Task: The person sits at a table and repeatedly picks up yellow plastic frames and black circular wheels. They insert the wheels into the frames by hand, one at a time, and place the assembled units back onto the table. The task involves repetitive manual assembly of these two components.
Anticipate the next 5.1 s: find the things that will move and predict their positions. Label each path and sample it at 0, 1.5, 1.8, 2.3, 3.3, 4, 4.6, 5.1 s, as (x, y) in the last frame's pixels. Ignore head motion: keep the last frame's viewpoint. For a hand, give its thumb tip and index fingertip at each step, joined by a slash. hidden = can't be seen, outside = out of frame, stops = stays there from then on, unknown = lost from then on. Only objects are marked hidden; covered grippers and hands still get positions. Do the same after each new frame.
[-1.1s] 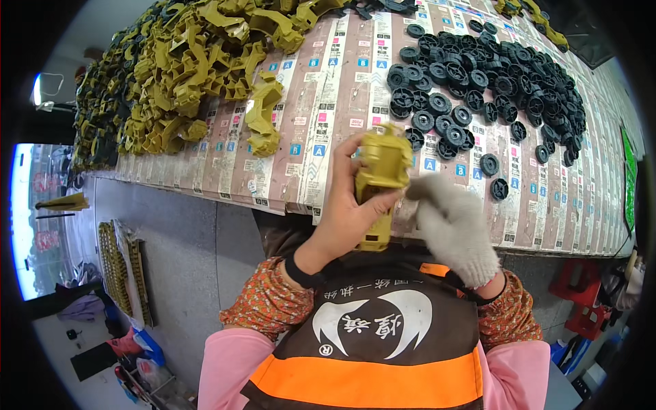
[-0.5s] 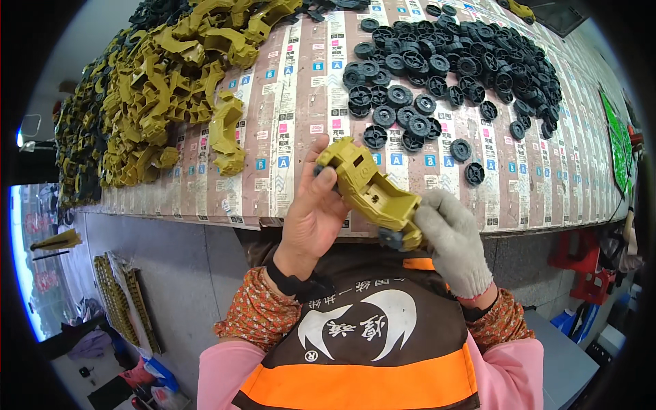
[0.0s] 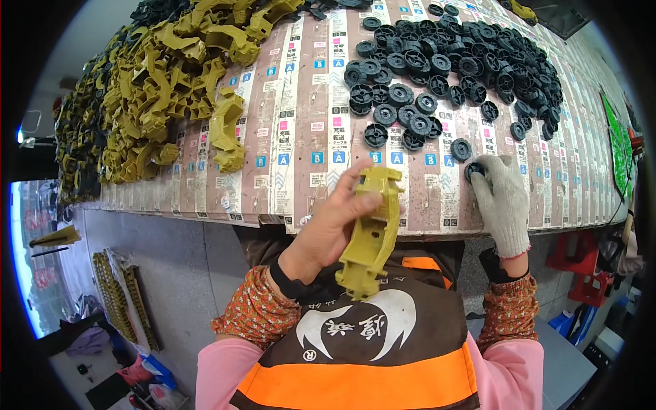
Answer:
yellow plastic frame: (371, 231) (388, 214) (362, 205) (331, 188) (330, 187) outside hidden hidden
yellow plastic frame: (226, 131) (226, 131) (226, 131) (226, 131) (226, 131) (226, 131) (243, 123) (287, 124)
black plastic wheel: (475, 172) hidden (380, 161) (329, 133) (311, 134) hidden hidden hidden
black plastic wheel: (461, 150) (461, 150) (460, 148) (379, 211) hidden hidden hidden hidden
left hand: (362, 176)/(380, 165) (400, 224)/(384, 163) (377, 180)/(353, 136) (321, 154)/(299, 127) (353, 192)/(262, 149) (222, 148)/(212, 131) (239, 128)/(213, 110) (289, 141)/(272, 112)
right hand: (476, 177)/(484, 162) (424, 198)/(416, 185) (465, 156)/(468, 139) (389, 213)/(378, 189) (358, 252)/(363, 185) outside (407, 97)/(401, 87) (384, 135)/(374, 132)

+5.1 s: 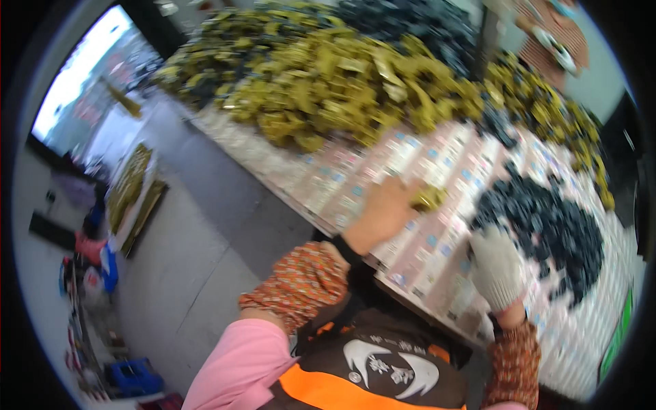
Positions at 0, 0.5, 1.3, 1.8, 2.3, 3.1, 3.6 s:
yellow plastic frame: (422, 199) (424, 205) (426, 277) (432, 273) (447, 286) (429, 256) (427, 251)
black plastic wheel: hidden hidden (464, 255) (459, 263) (456, 250) (452, 230) (446, 220)
black plastic wheel: (507, 261) (507, 261) (507, 261) (507, 261) (507, 261) (499, 262) (456, 279)
left hand: (416, 212)/(421, 183) (428, 208)/(421, 176) (439, 268)/(435, 245) (446, 283)/(433, 242) (450, 302)/(450, 259) (440, 235)/(440, 229) (432, 229)/(435, 220)
right hand: (482, 254)/(478, 248) (473, 278)/(477, 275) (462, 264)/(465, 247) (455, 280)/(465, 256) (469, 294)/(474, 274) (499, 272)/(506, 264) (459, 288)/(460, 274)

